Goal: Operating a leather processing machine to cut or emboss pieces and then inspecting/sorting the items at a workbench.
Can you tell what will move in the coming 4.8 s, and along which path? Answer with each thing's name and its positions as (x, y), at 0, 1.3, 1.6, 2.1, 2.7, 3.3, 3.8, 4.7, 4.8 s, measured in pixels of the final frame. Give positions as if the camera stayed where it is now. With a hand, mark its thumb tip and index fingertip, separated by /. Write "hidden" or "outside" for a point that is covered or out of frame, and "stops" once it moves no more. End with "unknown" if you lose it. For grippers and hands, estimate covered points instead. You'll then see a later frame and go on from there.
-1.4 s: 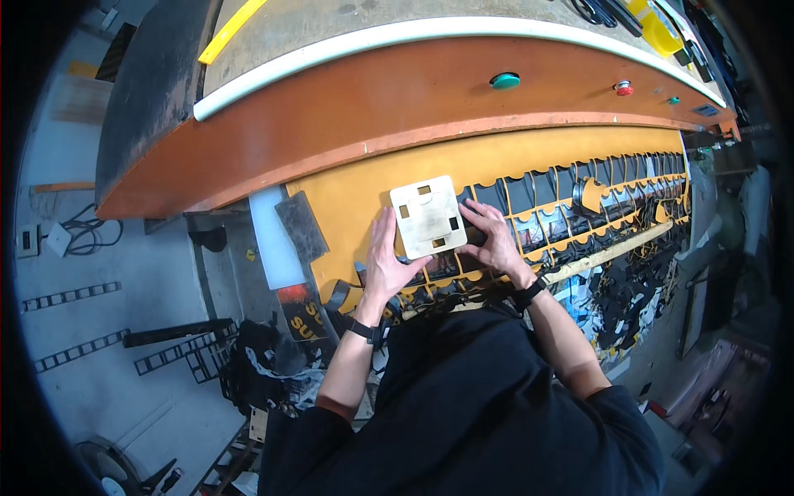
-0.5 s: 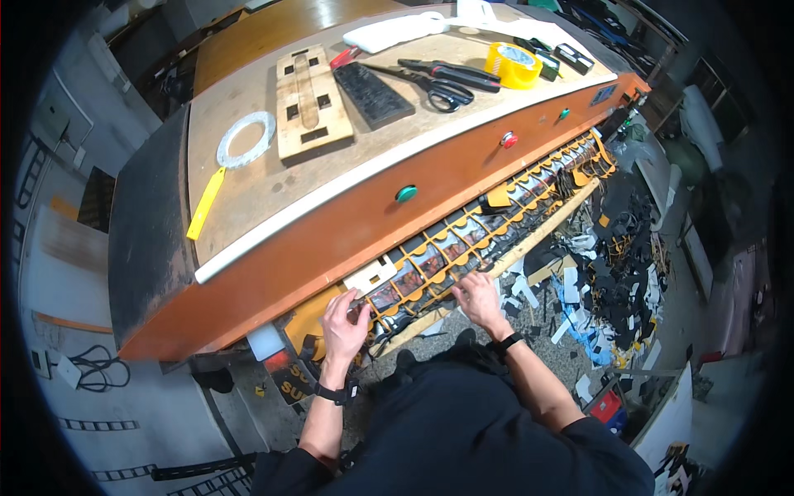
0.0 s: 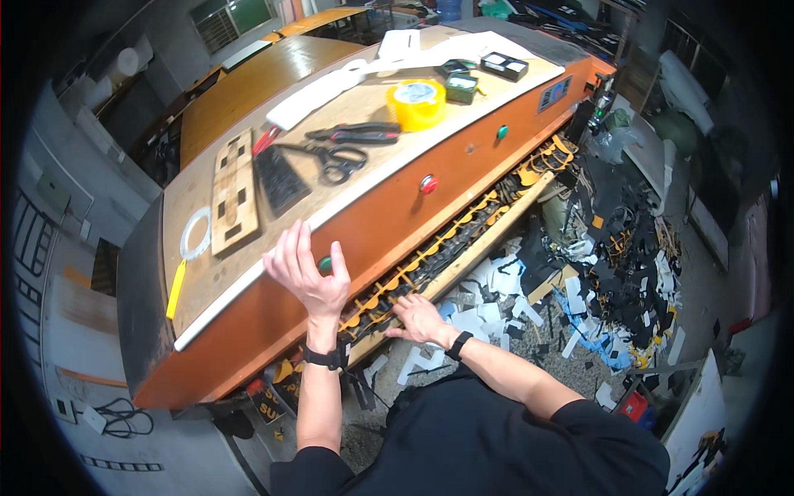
square wooden cutting die: hidden hidden hidden hidden hidden (346, 335) (373, 332) (339, 378) (338, 378)
sliding press table with wooden rail: (447, 252) (425, 275) (425, 275) (399, 293) (372, 317) (362, 352) stops
large yellow leather sheet: (440, 243) (416, 263) (416, 263) (391, 286) (368, 308) (358, 308) stops
yellow leather cutout: hidden hidden hidden hidden hidden hidden (348, 366) (365, 361) (366, 361)
left hand: (331, 251)/(307, 233) (336, 224)/(308, 217) (351, 223)/(322, 207) (342, 367)/(334, 354) (355, 381)/(341, 365) (326, 357)/(314, 341) (338, 377)/(320, 359) (338, 388)/(309, 368) (339, 388)/(309, 368)
right hand: (388, 337)/(398, 315) (488, 135)/(506, 135) (464, 196)/(468, 200) (366, 363)/(349, 333) (371, 372)/(361, 346) (371, 324)/(373, 321) (390, 341)/(393, 337) (364, 362)/(381, 344) (370, 366)/(385, 350)

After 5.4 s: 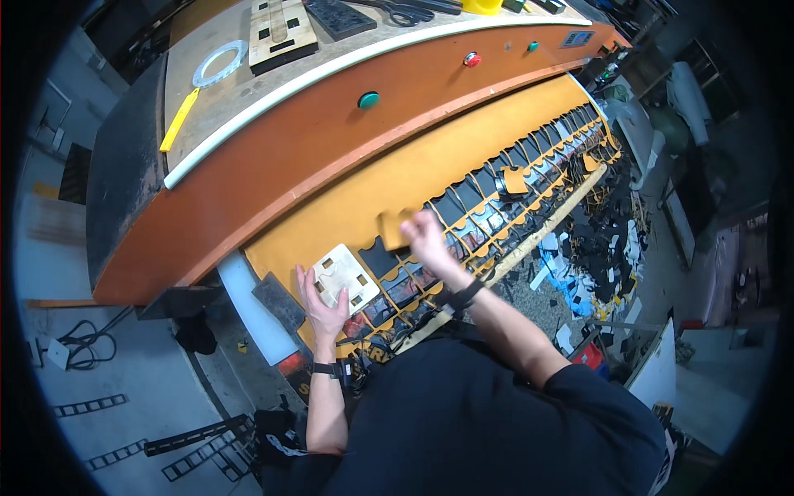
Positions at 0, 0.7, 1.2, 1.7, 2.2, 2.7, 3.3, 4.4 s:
sliding press table with wooden rail: (459, 233) (459, 233) (459, 233) (459, 233) (459, 233) (459, 233) (459, 233) (484, 238)
large yellow leather sheet: (428, 184) (428, 184) (428, 184) (428, 184) (428, 184) (428, 184) (428, 184) (481, 231)
left hand: (342, 291)/(309, 268) (357, 314)/(302, 283) (363, 310)/(310, 274) (367, 310)/(315, 275) (372, 306)/(319, 274) (369, 310)/(319, 278) (366, 312)/(315, 280) (461, 328)/(459, 309)
right hand: (403, 220)/(410, 220) (378, 297)/(368, 254) (382, 300)/(370, 256) (383, 302)/(373, 257) (387, 297)/(378, 254) (387, 300)/(375, 258) (383, 303)/(373, 258) (409, 322)/(404, 292)

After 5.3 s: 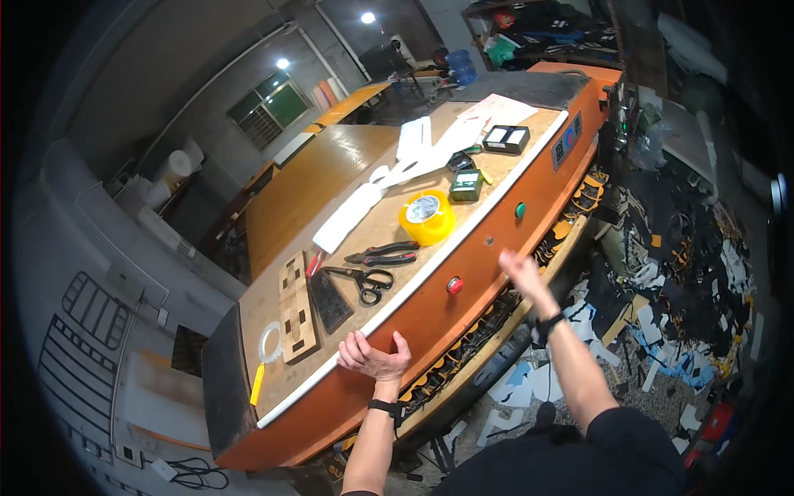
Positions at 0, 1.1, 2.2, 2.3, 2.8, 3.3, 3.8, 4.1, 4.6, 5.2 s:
square wooden cutting die: hidden (380, 404) (406, 429) (407, 431) (415, 415) (379, 446) stops
sliding press table with wooden rail: (481, 335) (430, 388) (421, 414) stops
large yellow leather sheet: (471, 332) (417, 388) (416, 378) stops
yellow leather cutout: hidden hidden hidden hidden (374, 432) (374, 432) (382, 431) (383, 432) (427, 378) hidden
left hand: (393, 333)/(355, 331) (460, 445)/(460, 446) (368, 451)/(346, 451) (368, 453)/(347, 451) (363, 461)/(343, 452) (372, 453)/(356, 445) (379, 456)/(362, 446) unknown
right hand: (500, 258)/(500, 254) (411, 444)/(423, 415) (425, 422)/(431, 420) (426, 423)/(432, 420) (429, 418)/(432, 418) (395, 443)/(403, 441) (411, 434)/(420, 421) (410, 436)/(416, 425) (454, 371)/(460, 361) (407, 448)/(397, 423)

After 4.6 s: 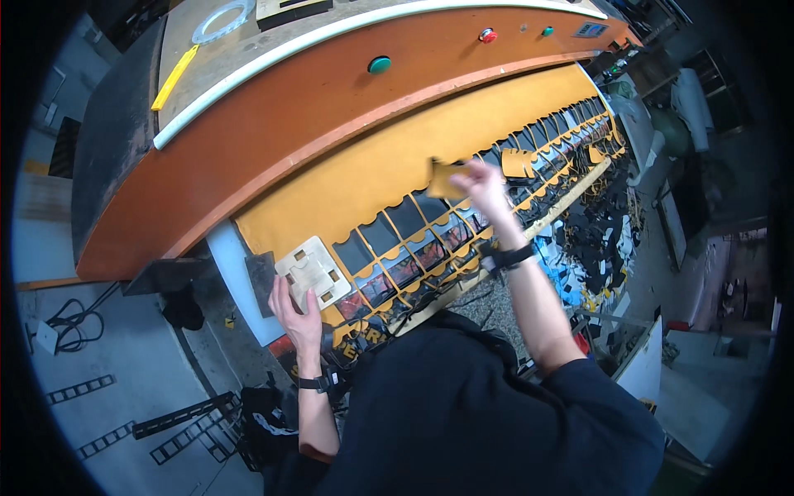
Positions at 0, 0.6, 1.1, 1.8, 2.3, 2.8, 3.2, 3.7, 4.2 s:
square wooden cutting die: (313, 274) (315, 274) (325, 267) (331, 265) (330, 267) (327, 267) (328, 268) (335, 284) hidden
sliding press table with wooden rail: (434, 246) (434, 246) (434, 246) (434, 246) (434, 246) (434, 246) (453, 237) (454, 249) (525, 234)
large yellow leather sheet: (403, 182) (403, 182) (403, 182) (403, 182) (403, 182) (403, 182) (426, 181) (439, 221) (502, 204)
left hand: (309, 293)/(284, 278) (332, 308)/(280, 276) (342, 299)/(289, 268) (348, 296)/(296, 268) (349, 298)/(295, 270) (345, 299)/(296, 272) (345, 302)/(295, 277) (431, 321)/(420, 300) (420, 294)/(402, 287)
right hand: (451, 180)/(456, 169) (365, 278)/(355, 238) (361, 290)/(349, 248) (373, 283)/(357, 245) (375, 283)/(357, 246) (369, 284)/(352, 247) (372, 286)/(358, 246) (464, 252)/(465, 228) (592, 154)/(587, 141)

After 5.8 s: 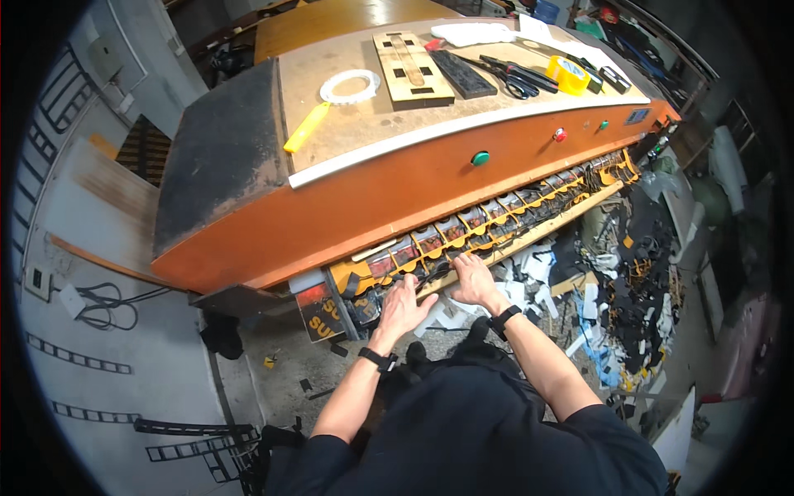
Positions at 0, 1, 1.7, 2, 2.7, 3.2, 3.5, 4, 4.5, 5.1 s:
square wooden cutting die: (375, 250) (462, 298) (495, 314) stops
sliding press table with wooden rail: (469, 236) (499, 277) stops
yellow leather cutout: hidden (394, 302) (396, 308) (396, 310) (506, 241) hidden hidden hidden hidden hidden
small stack of yellow leather cutouts: hidden (555, 229) (555, 229) (555, 229) (555, 229) (544, 231) (543, 232) (544, 228) (631, 214) hidden
left hand: (433, 296)/(413, 280) (379, 308)/(373, 302) (382, 320)/(379, 307) (386, 322)/(382, 310) (388, 328)/(382, 315) (532, 241)/(519, 224) (536, 247)/(525, 233) (536, 248)/(527, 244) (602, 254)/(595, 250) (620, 238)/(594, 230)
right hand: (454, 285)/(455, 265) (480, 290)/(479, 292) (408, 309)/(417, 298) (404, 315)/(417, 308) (506, 246)/(514, 244) (552, 235)/(554, 232) (544, 238)/(549, 233) (542, 240)/(540, 232) (627, 221)/(618, 211) (628, 230)/(623, 215)

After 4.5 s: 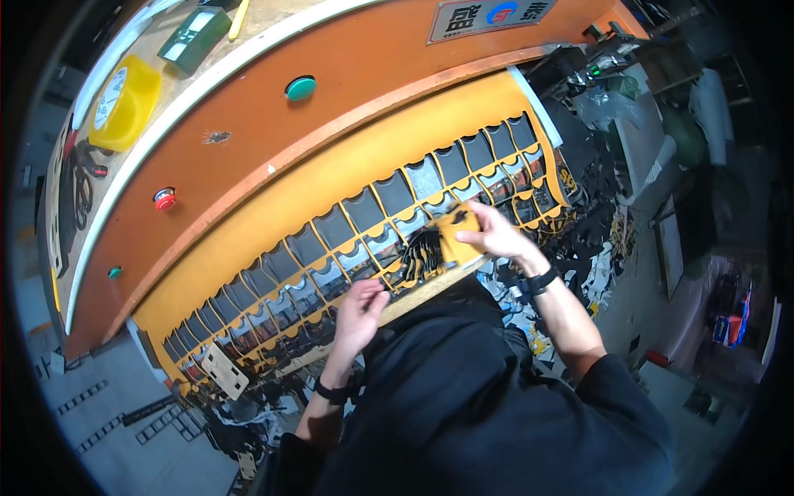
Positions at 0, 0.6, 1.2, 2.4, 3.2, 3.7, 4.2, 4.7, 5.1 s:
thick stack of yellow and black leather cutouts: (434, 248) (451, 243) (452, 242) (458, 481) outside outside (541, 495) (551, 487) (541, 490)
yellow leather cutout: hidden hidden hidden hidden hidden outside (533, 494) (520, 486) (525, 490)
left hand: (383, 295)/(378, 283) (441, 260)/(382, 249) (453, 240)/(424, 238) (459, 470)/(441, 467) outside outside (542, 493)/(528, 491) (551, 483)/(538, 486) (540, 487)/(527, 490)
right hand: (455, 238)/(446, 213) (465, 247)/(460, 218) (468, 236)/(455, 226) (448, 472)/(431, 461) outside outside (535, 495)/(528, 492) (522, 487)/(520, 480) (534, 487)/(531, 483)

